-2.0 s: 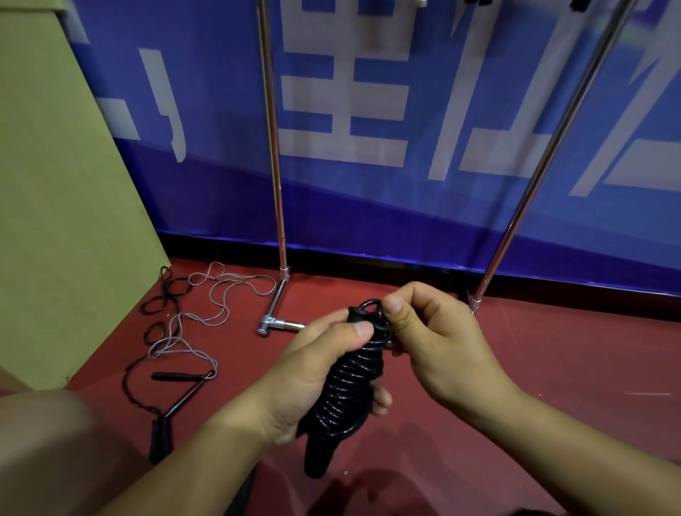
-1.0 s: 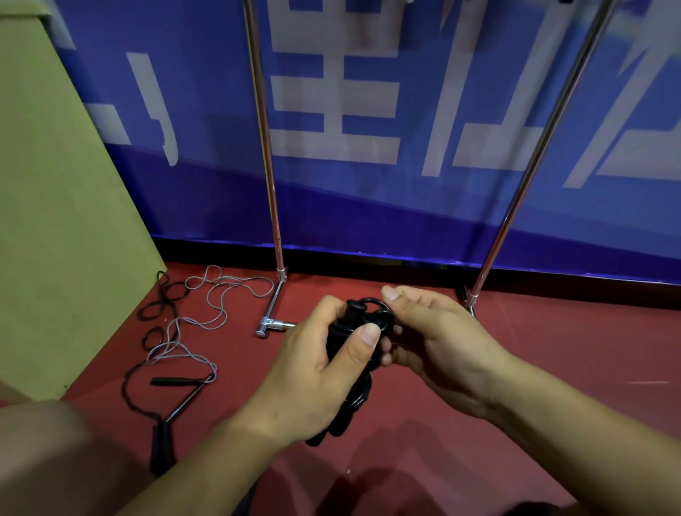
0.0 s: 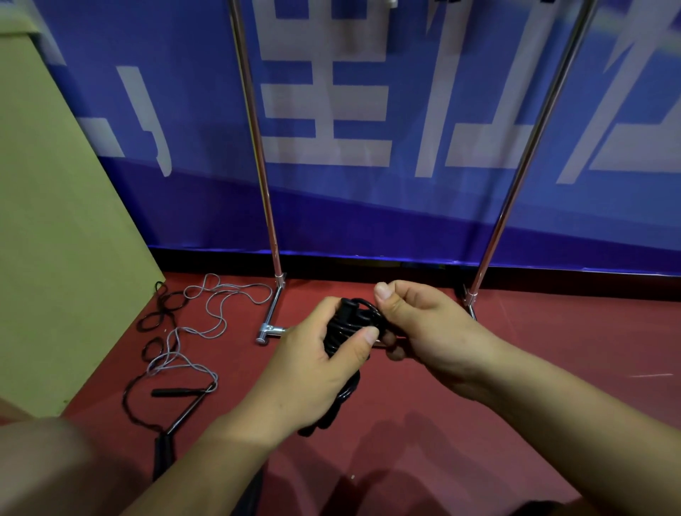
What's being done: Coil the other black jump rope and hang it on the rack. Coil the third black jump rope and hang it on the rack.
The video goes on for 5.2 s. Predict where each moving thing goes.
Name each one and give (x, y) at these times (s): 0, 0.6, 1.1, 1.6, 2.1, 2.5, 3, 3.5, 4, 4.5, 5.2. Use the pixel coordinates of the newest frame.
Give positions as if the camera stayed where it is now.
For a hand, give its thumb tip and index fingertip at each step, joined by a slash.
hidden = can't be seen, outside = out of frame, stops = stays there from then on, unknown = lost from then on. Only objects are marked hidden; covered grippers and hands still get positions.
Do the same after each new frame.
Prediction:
coiled black jump rope: (346, 351) (338, 296) (317, 157) outside outside outside stops
black jump rope with thick handles: (164, 445) (164, 445) (164, 445) (164, 445) (164, 445) (164, 445) (164, 445) (164, 445) (140, 414) (129, 406) (97, 245)
left hand: (376, 332)/(369, 322) (359, 289)/(349, 279) (328, 88)/(332, 101) outside outside outside (221, 258)/(211, 272) (190, 378)/(182, 391) (181, 457)/(156, 461) (166, 451)/(155, 455) (158, 265)/(161, 257)
right hand: (370, 283)/(376, 315) (389, 229)/(402, 252) (356, 64)/(351, 61) outside outside outside (228, 230)/(233, 243) (219, 350)/(227, 359) (205, 387)/(214, 397) (216, 394)/(225, 403) (187, 225)/(179, 258)

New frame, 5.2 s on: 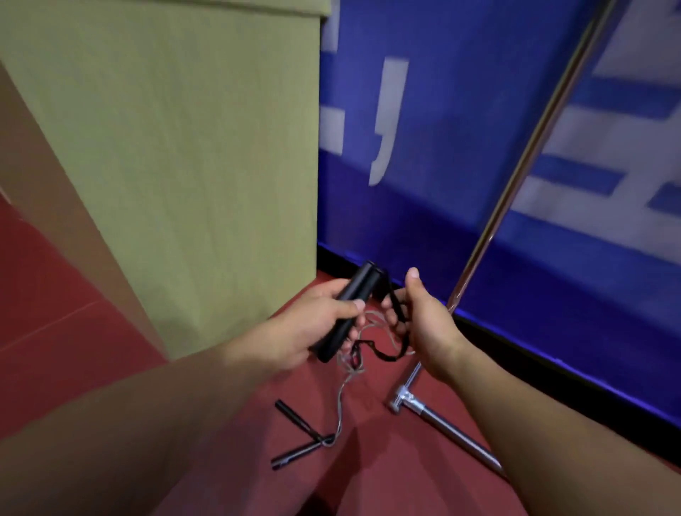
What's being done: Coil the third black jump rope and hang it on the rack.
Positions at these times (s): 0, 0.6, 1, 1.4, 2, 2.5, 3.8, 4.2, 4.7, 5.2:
black jump rope with thick handles: (351, 309) (654, 389) outside outside outside outside (504, 388) (540, 412) outside outside
left hand: (361, 309)/(369, 301) (615, 339)/(617, 337) (673, 459)/(663, 461) outside outside outside (471, 331)/(488, 348) (496, 389)/(509, 406) outside outside
right hand: (409, 268)/(384, 306) outside outside outside outside outside outside outside outside outside

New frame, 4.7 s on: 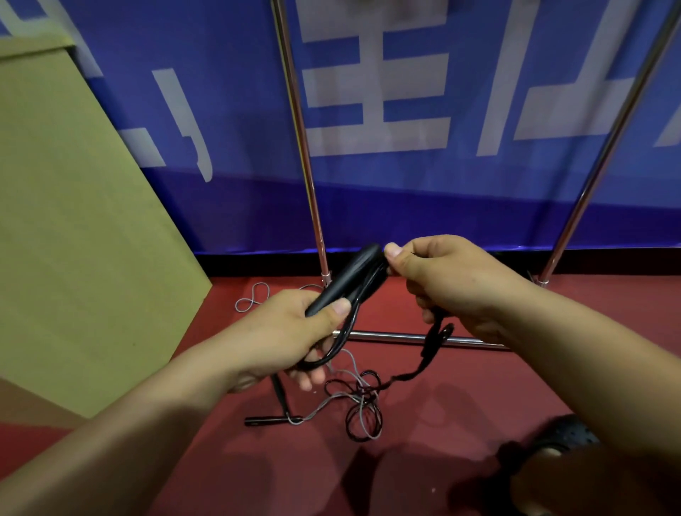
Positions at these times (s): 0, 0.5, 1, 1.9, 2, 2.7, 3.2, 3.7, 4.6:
black jump rope with thick handles: (346, 296) (383, 356) (371, 284) (309, 249) (313, 249) (339, 288) (370, 319) (362, 336) (388, 319)
left hand: (349, 301)/(332, 328) (385, 379)/(386, 388) (364, 294)/(384, 311) (319, 245)/(325, 270) (322, 247)/(326, 271) (352, 300)/(341, 302) (378, 342)/(371, 333) (377, 358)/(359, 367) (396, 355)/(351, 342)
right hand: (381, 243)/(391, 274) (365, 286)/(380, 286) (361, 282)/(367, 303) (386, 274)/(391, 290) (393, 274)/(394, 290) (375, 274)/(374, 293) (355, 284)/(373, 302) (343, 298)/(354, 315) (353, 263)/(378, 265)

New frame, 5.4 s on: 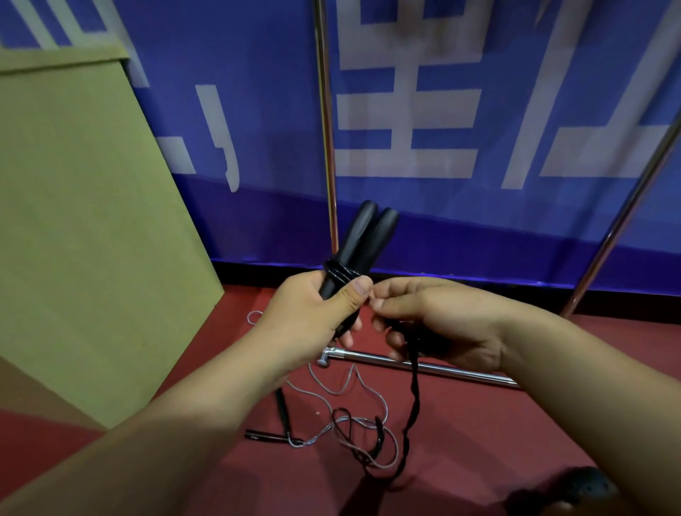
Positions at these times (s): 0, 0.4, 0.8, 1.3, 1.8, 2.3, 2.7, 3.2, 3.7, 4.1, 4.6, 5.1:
black jump rope with thick handles: (349, 268) (327, 260) (331, 270) (373, 328) (393, 371) (418, 352) (423, 364) (415, 299) (348, 273) (328, 262) (327, 261) (356, 297)
left hand: (370, 274)/(363, 297) (344, 263)/(336, 296) (345, 280)/(329, 303) (384, 356)/(365, 357) (410, 400)/(388, 396) (425, 388)/(395, 379) (419, 403)/(377, 377) (422, 335)/(411, 318) (363, 291)/(346, 302) (343, 269)/(336, 295) (341, 262)/(342, 289) (371, 312)/(357, 328)
right hand: (365, 309)/(360, 313) (380, 312)/(377, 321) (406, 334)/(417, 353) (387, 321)/(423, 333) (375, 351)/(387, 342) (405, 299)/(440, 288) (410, 316)/(439, 310) (405, 293)/(396, 312) (393, 304)/(396, 310) (391, 305)/(388, 312) (394, 304)/(412, 317) (405, 291)/(435, 313)

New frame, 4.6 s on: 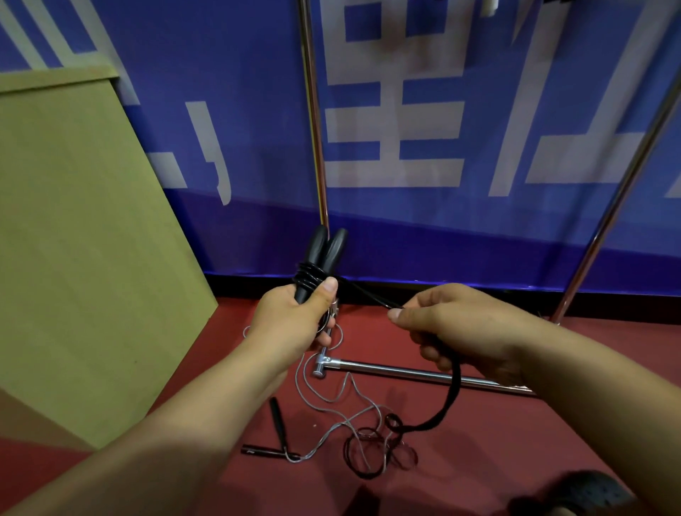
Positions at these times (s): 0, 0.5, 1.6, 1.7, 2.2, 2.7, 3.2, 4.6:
black jump rope with thick handles: (317, 275) (347, 310) (412, 361) (416, 367) (408, 322) (359, 292) (338, 286) (388, 343)
left hand: (331, 274)/(333, 301) (363, 323)/(349, 340) (418, 396)/(397, 400) (420, 406)/(397, 406) (422, 372)/(409, 368) (372, 320)/(370, 324) (356, 305)/(353, 315) (386, 379)/(375, 374)
right hand: (384, 315)/(403, 328) (393, 303)/(423, 324) (396, 279)/(418, 306) (396, 289)/(437, 304) (386, 298)/(395, 311) (379, 285)/(387, 319) (375, 323)/(368, 319) (406, 289)/(403, 302)

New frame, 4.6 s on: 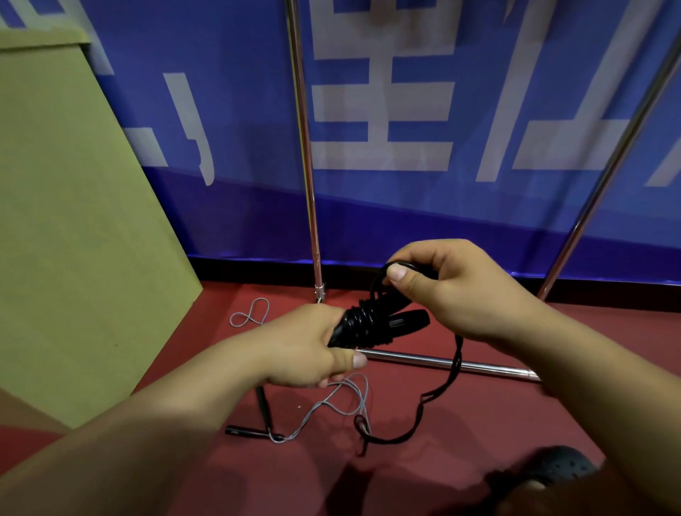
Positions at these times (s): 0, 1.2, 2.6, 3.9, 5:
black jump rope with thick handles: (368, 322) (356, 271) (320, 285) (387, 334) (361, 256)
left hand: (366, 358)/(356, 354) (361, 302)/(346, 305) (328, 312)/(322, 321) (368, 363)/(347, 354) (361, 287)/(346, 276)
right hand: (387, 269)/(383, 281) (375, 276)/(373, 293) (372, 270)/(382, 288) (375, 282)/(389, 287) (382, 256)/(387, 271)

